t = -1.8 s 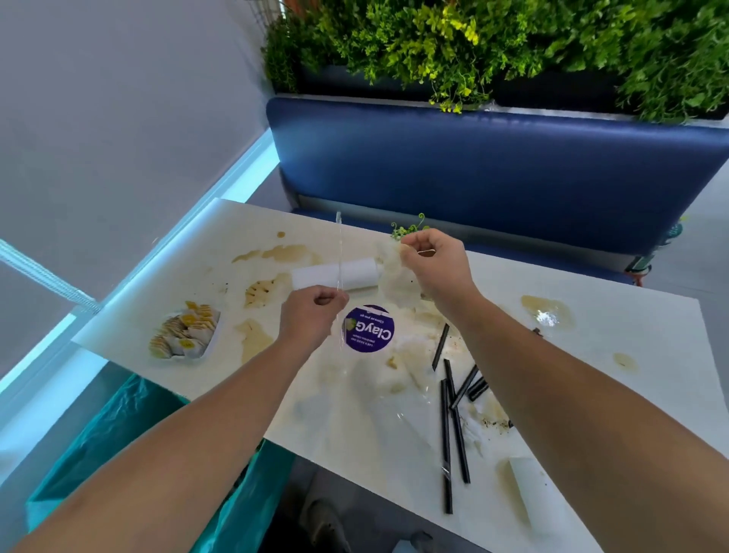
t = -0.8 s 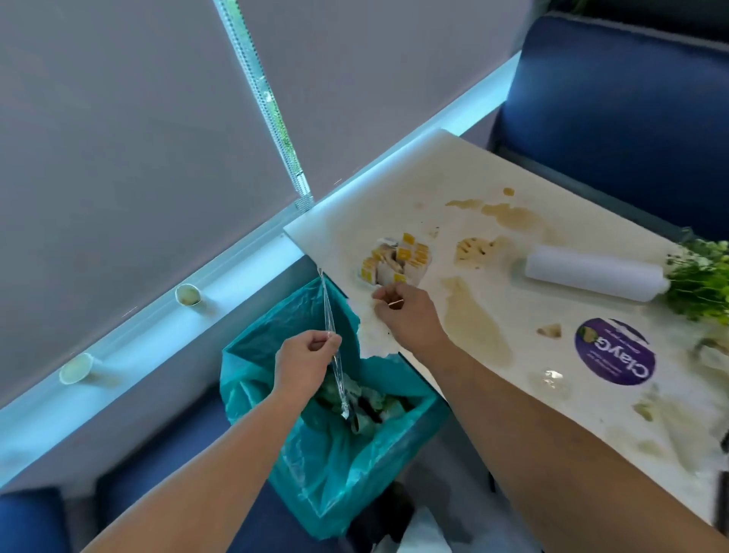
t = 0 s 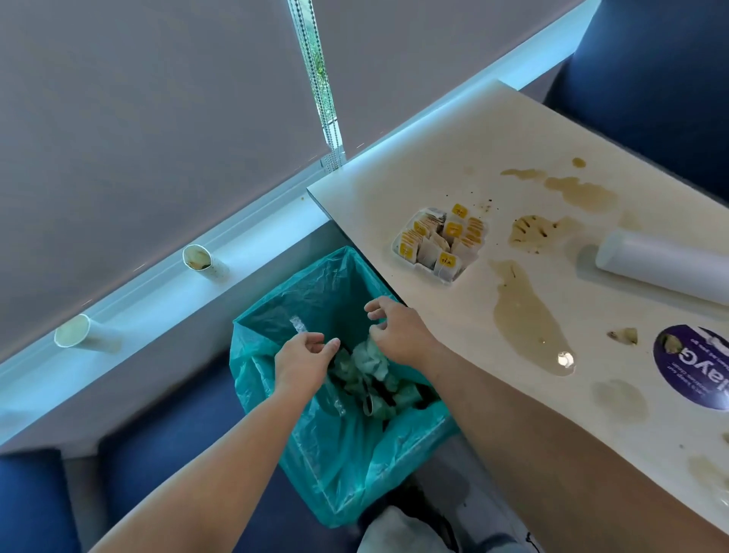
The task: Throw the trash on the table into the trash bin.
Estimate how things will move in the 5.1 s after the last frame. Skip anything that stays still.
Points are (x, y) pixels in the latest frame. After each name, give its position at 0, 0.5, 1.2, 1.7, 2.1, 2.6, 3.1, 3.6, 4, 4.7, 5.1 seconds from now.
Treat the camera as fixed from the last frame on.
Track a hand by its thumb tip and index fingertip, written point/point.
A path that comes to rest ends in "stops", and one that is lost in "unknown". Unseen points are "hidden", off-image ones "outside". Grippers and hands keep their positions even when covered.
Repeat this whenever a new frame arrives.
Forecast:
small brown paper scrap: (623, 336) (623, 336) (623, 336) (623, 336) (623, 336) (631, 333) (643, 336) (712, 344) outside outside (665, 343)
left hand: (335, 338)/(323, 338) (408, 265)/(395, 262) outside/(703, 346) (708, 393)/(684, 361) (639, 349)/(625, 330) (635, 334)/(638, 341) (650, 340)/(662, 334) outside outside outside outside
right hand: (374, 327)/(366, 311) (474, 245)/(470, 233) outside outside (723, 387)/(723, 353) (694, 350)/(682, 341) (695, 348)/(688, 345) outside outside outside outside

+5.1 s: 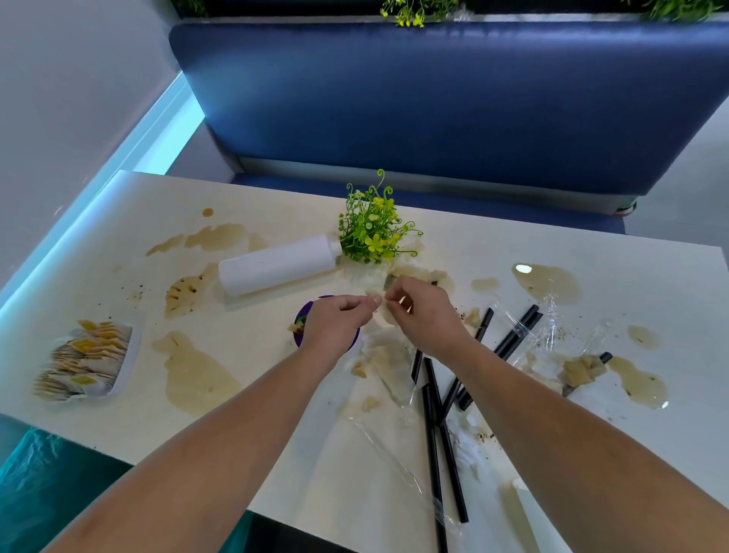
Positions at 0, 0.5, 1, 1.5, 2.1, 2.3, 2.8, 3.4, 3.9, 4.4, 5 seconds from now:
tea-soaked beige napkin: (385, 299) (374, 303) (363, 294) (365, 295) (355, 310) (325, 324) (166, 395) (5, 519) outside hidden hidden
small torn paper piece: (391, 280) (391, 280) (389, 280) (386, 280) (380, 288) (345, 304) (144, 371) outside hidden hidden hidden
left hand: (379, 294)/(375, 302) (351, 290)/(356, 296) (345, 290)/(349, 292) (346, 288)/(351, 292) (334, 300)/(338, 303) (302, 317)/(309, 319) (145, 400)/(151, 406) outside outside (2, 489)/(5, 479) (154, 392)/(154, 381)
right hand: (392, 302)/(390, 301) (405, 291)/(393, 283) (406, 293)/(394, 280) (392, 284)/(396, 281) (384, 282)/(390, 288) (350, 292)/(361, 300) (164, 351)/(190, 355) (22, 488)/(29, 485) (40, 504)/(36, 490) (67, 450)/(59, 444) (204, 377)/(199, 362)

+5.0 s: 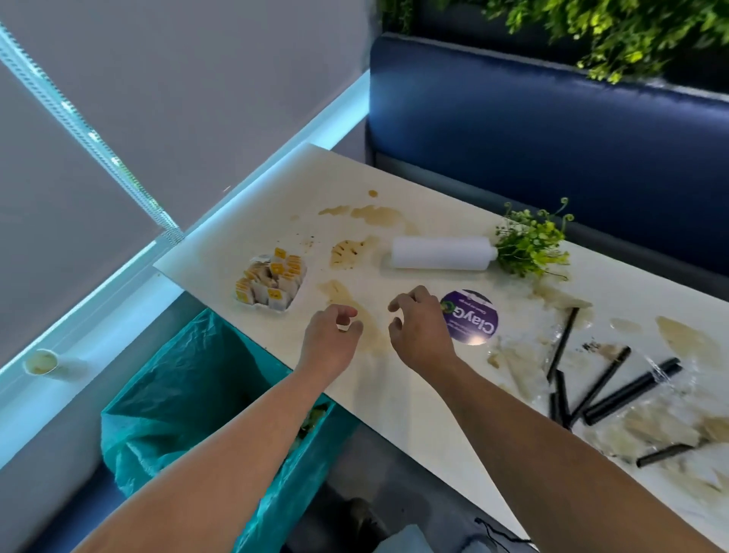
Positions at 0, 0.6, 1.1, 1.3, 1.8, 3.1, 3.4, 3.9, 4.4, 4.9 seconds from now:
thin wet white napkin: (524, 367) (524, 367) (524, 367) (524, 367) (529, 356) (517, 331) (509, 317) (513, 313) (399, 327) (257, 361)
black plastic straw: (562, 343) (562, 343) (562, 343) (562, 343) (605, 352) (610, 333) (621, 316) (596, 313) (463, 313) (281, 332)
left hand: (358, 318)/(356, 310) (504, 357)/(494, 344) (550, 378)/(531, 352) (545, 376)/(529, 350) (529, 368)/(525, 365) (526, 334)/(539, 330) (510, 315)/(514, 319) (506, 304)/(509, 306) (396, 316)/(400, 311) (255, 356)/(248, 352)
right hand: (396, 320)/(392, 307) (553, 364)/(546, 348) (608, 381)/(600, 365) (607, 374)/(598, 360) (587, 362)/(572, 345) (578, 352)/(577, 349) (586, 334)/(590, 330) (563, 328)/(572, 314) (450, 328)/(453, 312) (303, 359)/(298, 343)

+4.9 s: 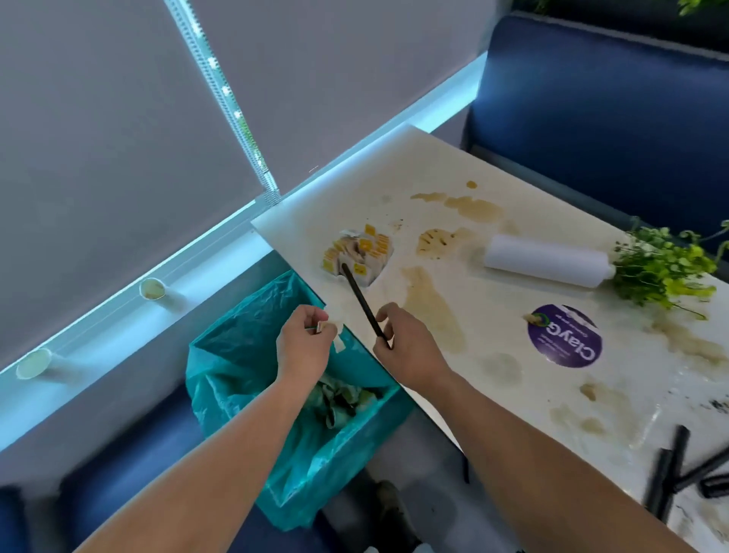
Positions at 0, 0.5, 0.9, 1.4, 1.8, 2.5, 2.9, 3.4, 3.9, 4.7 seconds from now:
thin wet white napkin: (334, 331) (269, 353) (267, 360) hidden hidden hidden hidden hidden hidden hidden
black plastic straw: (366, 307) (301, 350) (292, 367) hidden hidden hidden hidden hidden hidden hidden
small brown paper scrap: (589, 391) (589, 391) (589, 391) (589, 391) (589, 391) (589, 391) (589, 391) (589, 391) (586, 389) (603, 413)
left hand: (333, 325)/(328, 320) (269, 344)/(272, 342) (272, 356)/(264, 348) (295, 330)/(288, 320) (389, 324)/(384, 306) (526, 342)/(520, 323) (539, 324)/(533, 309) (533, 325)/(531, 320) (545, 336)/(546, 338) (564, 390)/(570, 390)
right hand: (379, 339)/(376, 322) (314, 359)/(314, 354) (299, 359)/(302, 346) (342, 323)/(339, 312) (441, 315)/(438, 303) (605, 386)/(605, 363) (626, 390)/(621, 366) (622, 395)/(618, 377) (595, 394)/(593, 383) (611, 413)/(606, 410)

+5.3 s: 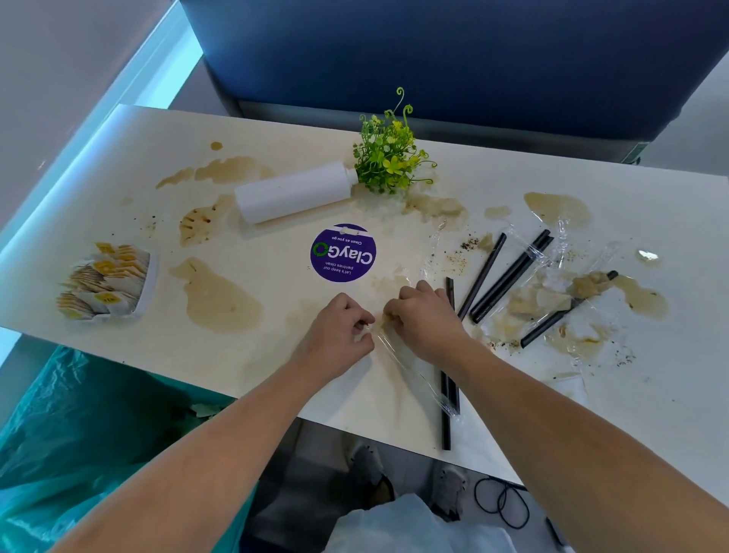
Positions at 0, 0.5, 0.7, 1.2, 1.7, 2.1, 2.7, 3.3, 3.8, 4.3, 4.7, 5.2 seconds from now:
small brown paper scrap: (387, 318) (398, 308) (406, 307) (414, 290) (355, 296) (234, 324) (84, 420) (109, 429) hidden hidden hidden hidden
clear plastic straw wrapper: (412, 371) (415, 375) (420, 376) (372, 334) (306, 295) (158, 360) outside (52, 439) hidden hidden hidden hidden
left hand: (369, 335)/(371, 318) (376, 338)/(379, 322) (378, 332)/(380, 327) (351, 317)/(353, 318) (288, 336)/(277, 333) (170, 386)/(168, 378) (33, 482)/(25, 481) (56, 481)/(52, 480) (37, 456)/(23, 446) (113, 375)/(97, 357) (241, 335)/(230, 312) (388, 325)/(380, 300)
right hand: (390, 314)/(385, 311) (403, 304)/(400, 306) (412, 303)/(407, 302) (425, 290)/(421, 289) (367, 296)/(364, 298) (238, 325)/(239, 325) (85, 417)/(83, 419) (101, 428)/(93, 423) (80, 395)/(76, 383) (157, 323)/(153, 313) (304, 293)/(300, 278) (472, 287)/(470, 270)

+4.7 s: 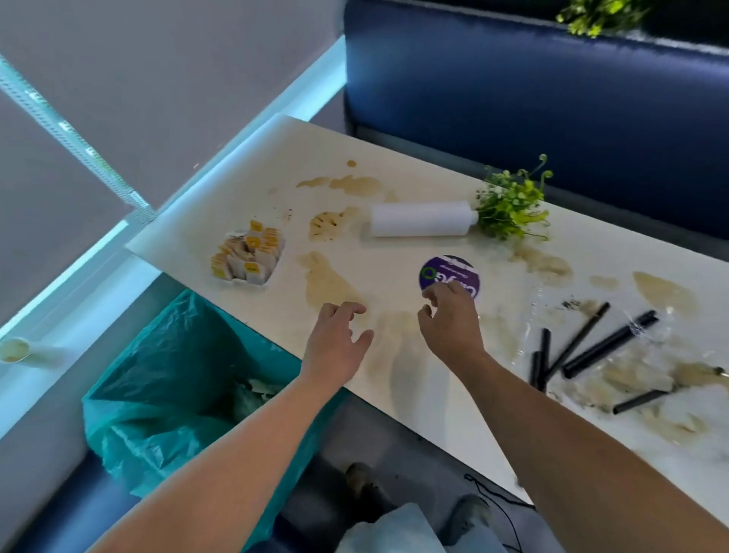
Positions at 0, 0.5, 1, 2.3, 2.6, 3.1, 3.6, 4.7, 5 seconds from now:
stained crumpled white napkin: (632, 376) (632, 376) (632, 376) (657, 379) (671, 368) (706, 355) (670, 346) (651, 341) (650, 334)
brown soaked napkin wad: (695, 375) (695, 375) (695, 375) (703, 380) (716, 380) outside (708, 381) (713, 357) (723, 353)
left hand: (371, 328)/(365, 307) (501, 358)/(497, 334) (617, 380)/(614, 361) (666, 386)/(644, 384) (674, 372)/(663, 372) (728, 366)/(706, 366) (686, 345)/(664, 329) (670, 348)/(653, 331) (673, 340)/(654, 323)
right hand: (429, 308)/(427, 295) (587, 347)/(586, 331) outside (701, 403)/(697, 403) (722, 403)/(719, 405) (727, 406)/(726, 404) outside outside outside

